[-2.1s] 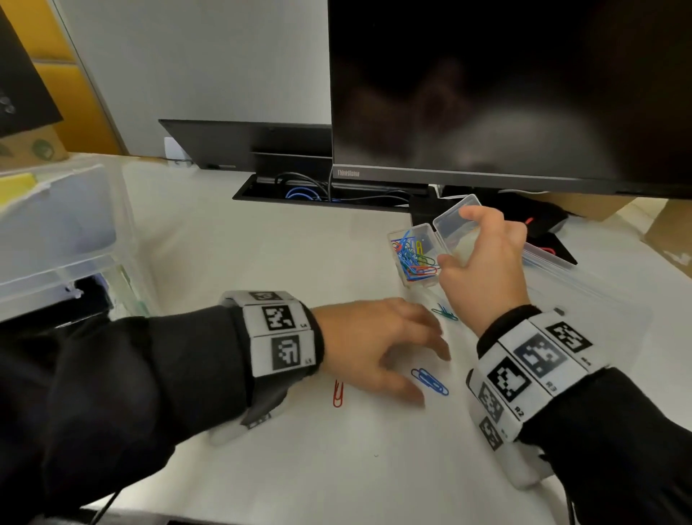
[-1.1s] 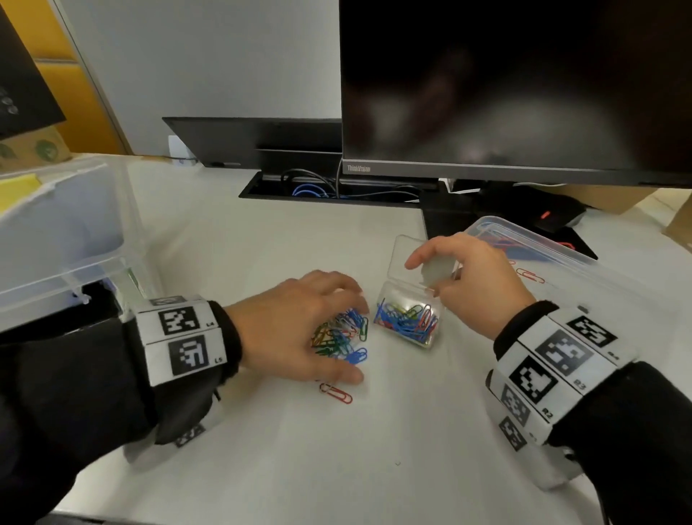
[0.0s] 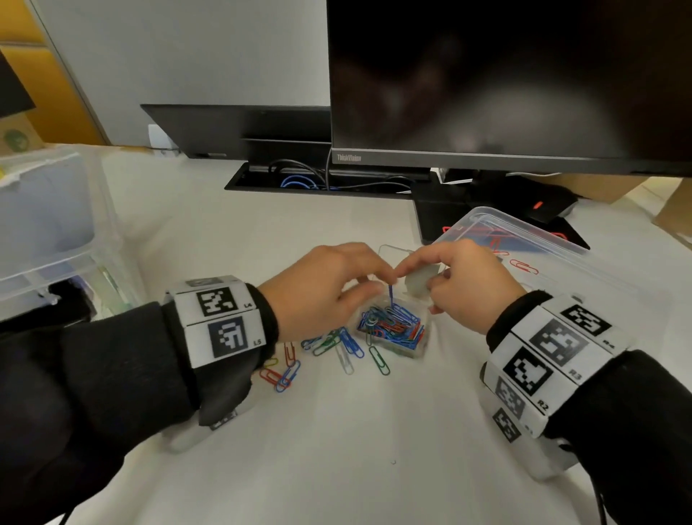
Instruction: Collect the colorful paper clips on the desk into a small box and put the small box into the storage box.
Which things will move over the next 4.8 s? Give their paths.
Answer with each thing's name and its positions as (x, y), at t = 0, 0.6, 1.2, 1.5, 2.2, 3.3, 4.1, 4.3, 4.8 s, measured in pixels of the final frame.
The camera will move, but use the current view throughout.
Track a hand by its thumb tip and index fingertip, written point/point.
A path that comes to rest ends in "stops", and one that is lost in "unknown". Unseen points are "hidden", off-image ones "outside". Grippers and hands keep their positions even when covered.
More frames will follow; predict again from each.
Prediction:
small clear hinged box: (396, 318) (403, 285) (402, 287) (400, 291) (397, 297) (400, 291) (395, 289) (394, 289) (400, 293)
bunch of colorful paper clips: (384, 319) (396, 294) (396, 298) (393, 302) hidden hidden hidden hidden hidden
handful of mixed paper clips: (319, 352) (341, 368) (304, 355) (316, 359) (312, 361) (319, 366) (313, 345) (317, 332) (394, 297)
blue paper clips: (350, 343) (350, 343) (350, 343) (350, 343) (350, 343) (332, 332) (311, 342) (318, 331) hidden
red paper clip: hidden hidden hidden hidden hidden hidden (339, 356) (339, 339) (339, 337)
left hand: (381, 281)/(398, 277) (388, 407)/(420, 380) (311, 412)/(349, 340) (315, 355)/(335, 356) (381, 307)/(389, 284) (366, 355)/(383, 346) (316, 353)/(338, 342) (324, 338)/(333, 335) (393, 278)/(413, 262)
right hand: (433, 277)/(393, 269) (423, 285)/(408, 237) (422, 286)/(404, 238) (419, 285)/(401, 239) (407, 292)/(389, 246) (416, 286)/(396, 238) stops

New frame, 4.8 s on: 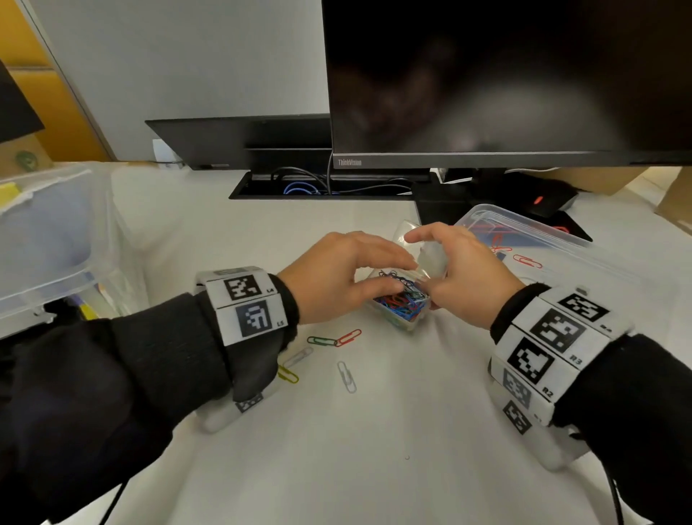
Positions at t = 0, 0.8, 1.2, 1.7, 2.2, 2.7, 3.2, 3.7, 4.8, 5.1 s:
red paper clip: (348, 338) (345, 363) (338, 349) (338, 349) (338, 349) (338, 349) (339, 350) (342, 355) hidden hidden
left hand: (398, 278)/(417, 261) (341, 375)/(348, 365) (292, 387)/(316, 320) (303, 349)/(319, 350) (347, 296)/(364, 293) (309, 301)/(326, 307) (312, 349)/(328, 347) (336, 358)/(341, 349) (356, 327)/(353, 318) (341, 307)/(341, 310)
right hand: (419, 283)/(401, 233) (419, 280)/(407, 230) (422, 282)/(404, 232) (420, 284)/(402, 235) (418, 284)/(400, 237) (414, 288)/(391, 244) (413, 292)/(392, 248) stops

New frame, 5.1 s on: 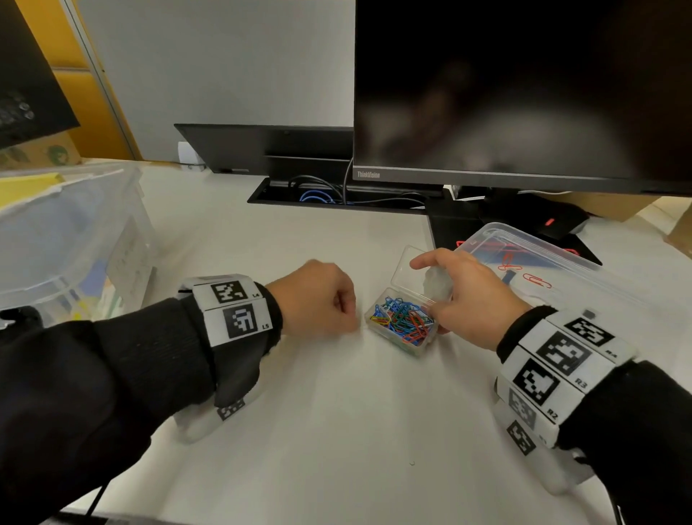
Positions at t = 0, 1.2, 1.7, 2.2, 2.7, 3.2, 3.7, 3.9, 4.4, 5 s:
small clear hinged box: (408, 310) (379, 306) (380, 304) (377, 301) (370, 296) (350, 298) (339, 302) (330, 304) stops
clear lid with blue handle: (562, 289) (537, 297) (509, 303) (504, 294) (487, 279) (475, 279) (469, 277) (480, 264) (482, 210) (558, 279)
left hand: (354, 313)/(353, 316) (364, 266)/(356, 273) (360, 262)/(351, 270) (352, 264)/(343, 275) (344, 261)/(335, 273) (324, 259)/(317, 275) (318, 256)/(305, 271) (310, 261)/(297, 276) (313, 262)/(302, 281) (315, 263)/(303, 280)
right hand: (426, 307)/(407, 260) (536, 319)/(538, 304) (465, 309)/(484, 295) (560, 299)/(601, 283) (545, 280)/(567, 293) (547, 250)/(561, 243) (554, 246)/(583, 216) (580, 220)/(585, 190) (600, 189)/(624, 153) outside

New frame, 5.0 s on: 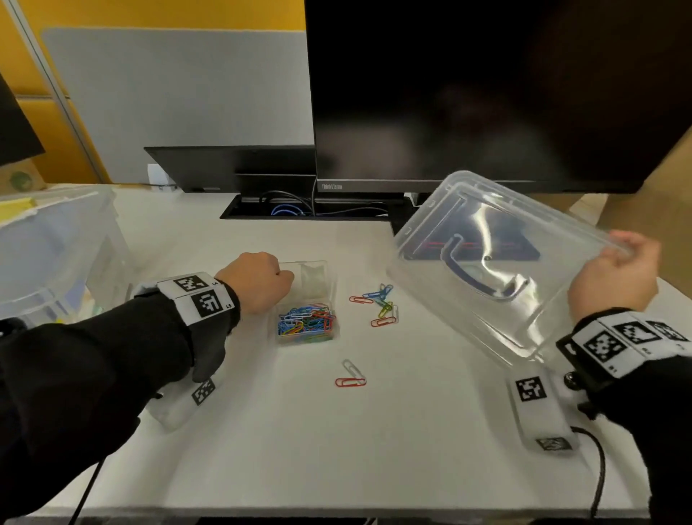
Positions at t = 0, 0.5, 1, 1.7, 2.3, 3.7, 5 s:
small clear hinged box: (305, 306) (303, 307) (305, 306) (302, 282) (305, 260) (369, 288) (364, 286)
clear lid with blue handle: (497, 267) (545, 296) (500, 271) stops
small cluster of colorful paper clips: (378, 305) (378, 305) (378, 305) (361, 309) (351, 330) (317, 343) (332, 300)
left hand: (286, 269)/(276, 285) (286, 269)/(275, 283) (288, 267)/(278, 277) (287, 242)/(275, 240) (352, 307)/(368, 306) (329, 338)/(342, 336) (327, 328)/(333, 312)
right hand: (612, 258)/(614, 230) (608, 283)/(622, 275) (388, 329)/(389, 279) (366, 334)/(379, 299) (389, 269)/(384, 273) (394, 277)/(376, 269) (376, 282)/(373, 264)

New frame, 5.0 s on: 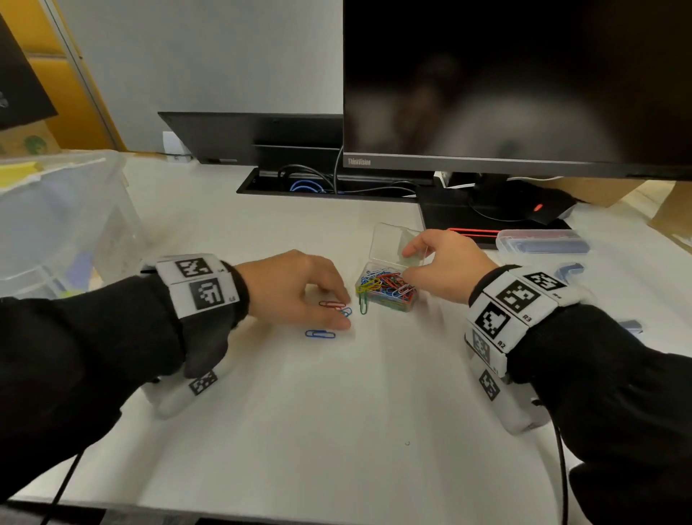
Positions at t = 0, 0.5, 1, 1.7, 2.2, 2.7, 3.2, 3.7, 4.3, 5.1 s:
small clear hinged box: (390, 275) (383, 279) (380, 287) (388, 277) (382, 280) (389, 285) (405, 280) (391, 285) (391, 306) (388, 284)
small cluster of colorful paper clips: (369, 290) (369, 290) (369, 290) (354, 281) (364, 279) hidden hidden hidden hidden hidden
left hand: (350, 320)/(356, 302) (328, 313)/(340, 311) (388, 265)/(389, 256) (356, 284)/(348, 280) (379, 248)/(371, 247) (357, 254)/(384, 260) (342, 276)/(328, 270) (370, 231)/(370, 234) (389, 283)/(379, 278) (388, 265)/(370, 268)
right hand: (404, 271)/(402, 251) (393, 277)/(399, 272) (412, 270)/(397, 262) (412, 270)/(402, 265) (405, 267)/(397, 264) (415, 268)/(401, 261) (433, 254)/(421, 252) (416, 239)/(428, 233) (377, 324)/(387, 268) (401, 305)/(407, 270)

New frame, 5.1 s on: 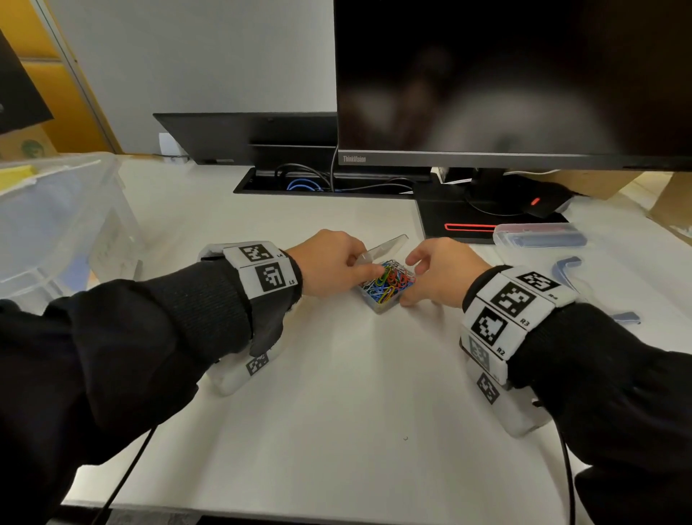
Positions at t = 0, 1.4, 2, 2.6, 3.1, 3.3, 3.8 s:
large clear storage box: (65, 233) (65, 233) (65, 233) (150, 257) (204, 272) stops

